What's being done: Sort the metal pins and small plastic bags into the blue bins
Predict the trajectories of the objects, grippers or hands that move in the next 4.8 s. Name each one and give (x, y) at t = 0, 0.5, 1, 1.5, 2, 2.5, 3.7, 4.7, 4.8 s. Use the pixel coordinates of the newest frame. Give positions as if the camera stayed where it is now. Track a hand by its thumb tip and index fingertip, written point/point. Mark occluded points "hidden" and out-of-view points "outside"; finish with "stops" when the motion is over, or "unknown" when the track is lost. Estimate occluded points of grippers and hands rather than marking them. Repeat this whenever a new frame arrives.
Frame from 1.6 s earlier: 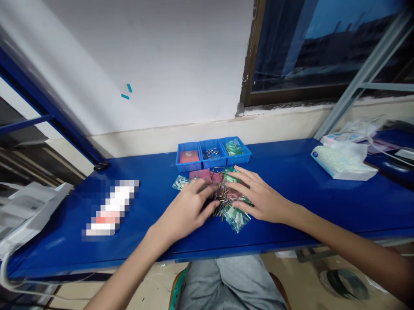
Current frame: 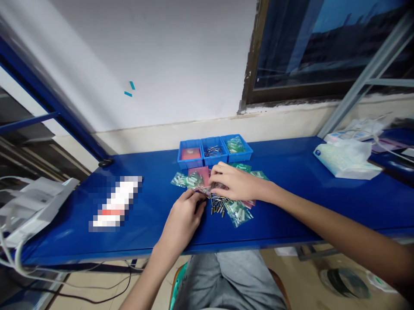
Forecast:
thin metal pin: hidden hidden (213, 173) (221, 165) (221, 164) (220, 163) (214, 150) hidden hidden
left hand: (203, 201)/(208, 200) (203, 196)/(209, 195) (211, 170)/(214, 170) (222, 168)/(224, 165) (219, 167)/(223, 166) (220, 165)/(224, 162) (210, 154)/(207, 147) (206, 169)/(210, 166) (199, 173)/(200, 170)
right hand: (213, 191)/(211, 188) (215, 184)/(213, 186) (215, 175)/(215, 179) (223, 162)/(224, 167) (222, 165)/(223, 172) (223, 164)/(220, 167) (222, 151)/(220, 154) (229, 167)/(229, 167) (227, 170)/(226, 171)

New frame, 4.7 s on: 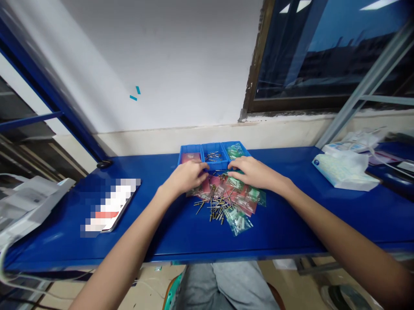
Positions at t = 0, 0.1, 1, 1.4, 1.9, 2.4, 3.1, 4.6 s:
green plastic bag of small parts: (176, 184) (176, 184) (179, 185) (176, 182) (218, 171) (224, 162) (225, 164) hidden
left hand: (205, 174)/(209, 172) (198, 178)/(199, 175) (181, 189)/(188, 177) (172, 188)/(175, 178) (217, 170)/(212, 162) (219, 171)/(220, 157) (219, 169)/(219, 164) (211, 176)/(212, 179)
right hand: (228, 174)/(228, 174) (226, 176)/(225, 177) (222, 176)/(221, 179) (222, 176)/(221, 179) (222, 173)/(213, 167) (225, 161)/(232, 168) (226, 163)/(223, 158) (221, 175)/(221, 178)

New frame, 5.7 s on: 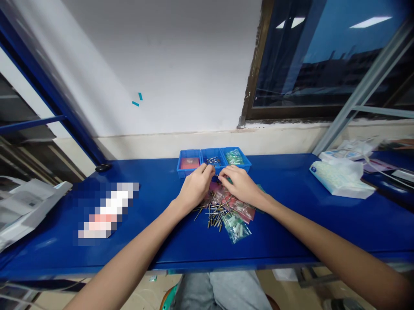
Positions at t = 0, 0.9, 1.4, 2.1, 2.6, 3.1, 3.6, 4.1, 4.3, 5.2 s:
thin metal pin: (216, 177) (217, 175) (217, 174) (218, 176) (218, 174) (213, 160) hidden hidden hidden hidden
thin metal pin: hidden hidden hidden hidden hidden hidden hidden (213, 177) (213, 175) (207, 163)
left hand: (212, 174)/(213, 175) (216, 174)/(217, 166) (215, 175)/(216, 175) (216, 178)/(218, 177) (220, 177)/(221, 177) (201, 167)/(204, 166) (217, 183)/(216, 182) (211, 176)/(211, 178) (211, 173)/(212, 176) (198, 168)/(208, 165)
right hand: (221, 177)/(220, 182) (220, 176)/(220, 182) (218, 175)/(218, 179) (220, 177)/(219, 183) (221, 177)/(218, 178) (218, 160)/(215, 159) (225, 178)/(222, 181) (217, 181)/(214, 174) (217, 178)/(214, 177) (209, 165)/(206, 165)

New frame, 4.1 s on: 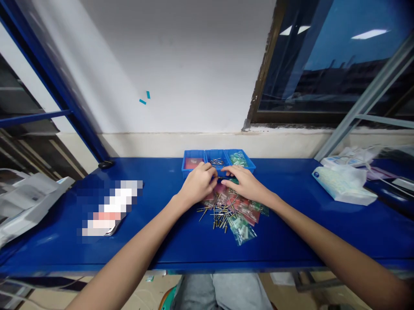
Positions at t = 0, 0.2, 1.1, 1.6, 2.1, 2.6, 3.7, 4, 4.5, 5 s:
thin metal pin: (219, 177) (219, 176) (214, 164) (214, 167) (214, 171) (214, 168) (215, 171) (217, 171) (215, 172) hidden
left hand: (217, 177)/(216, 179) (217, 174)/(218, 176) (205, 168)/(215, 166) (207, 170)/(218, 168) (213, 176)/(217, 175) (211, 171)/(213, 169) (211, 171)/(216, 167) (212, 172)/(221, 168) (213, 172)/(216, 168) (198, 166)/(204, 164)
right hand: (223, 182)/(220, 175) (223, 179)/(220, 178) (217, 166)/(213, 165) (215, 169)/(217, 171) (217, 171)/(217, 174) (218, 173)/(215, 171) (216, 175)/(217, 174) (219, 176)/(217, 179) (218, 174)/(217, 178) (231, 164)/(227, 165)

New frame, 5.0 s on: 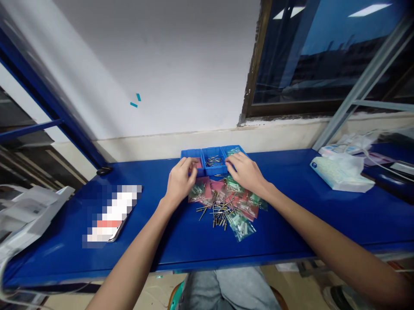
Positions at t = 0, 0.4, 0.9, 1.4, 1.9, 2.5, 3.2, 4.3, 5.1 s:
thin metal pin: hidden hidden hidden hidden (215, 188) (215, 180) (217, 174) stops
left hand: (194, 166)/(200, 164) (201, 171)/(206, 169) (209, 179)/(212, 180) (217, 195)/(220, 190) (218, 194)/(219, 190) (216, 181)/(215, 181) (215, 178)/(218, 175) (214, 174)/(212, 174) (211, 178)/(214, 176)
right hand: (227, 162)/(224, 163) (224, 173)/(222, 177) (225, 172)/(223, 176) (223, 176)/(223, 179) (221, 181)/(221, 184) (219, 178)/(217, 183) (220, 173)/(219, 177) (214, 177)/(213, 177) (217, 177)/(217, 181)

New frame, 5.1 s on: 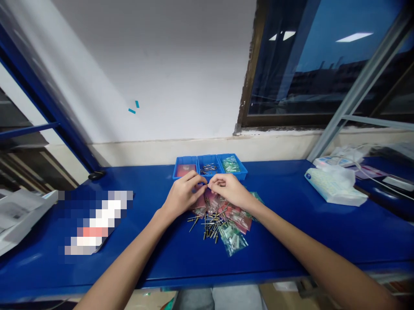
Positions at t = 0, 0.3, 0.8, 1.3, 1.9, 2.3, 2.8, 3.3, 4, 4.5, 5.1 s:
green plastic bag of small parts: hidden hidden (190, 200) (190, 200) (191, 194) (193, 193) (198, 185) (203, 187) (210, 180) (207, 173) (210, 177)
thin metal pin: (208, 184) (206, 179) (209, 170) hidden hidden hidden hidden hidden hidden hidden hidden
left hand: (204, 186)/(207, 185) (204, 182)/(205, 180) (201, 178)/(202, 178) (189, 179)/(189, 179) (196, 203)/(197, 190) (198, 204)/(200, 190) (205, 192)/(204, 176) (204, 180)/(208, 172) (206, 188)/(213, 174) (203, 181)/(203, 164) (204, 181)/(206, 178)
right hand: (210, 186)/(210, 190) (210, 182)/(206, 180) (214, 172)/(210, 174) (219, 170)/(214, 174) (213, 186)/(213, 192) (211, 188)/(210, 194) (213, 186)/(206, 176) (209, 187)/(211, 189) (212, 181)/(217, 185) (213, 179)/(211, 177) (214, 178)/(214, 179)

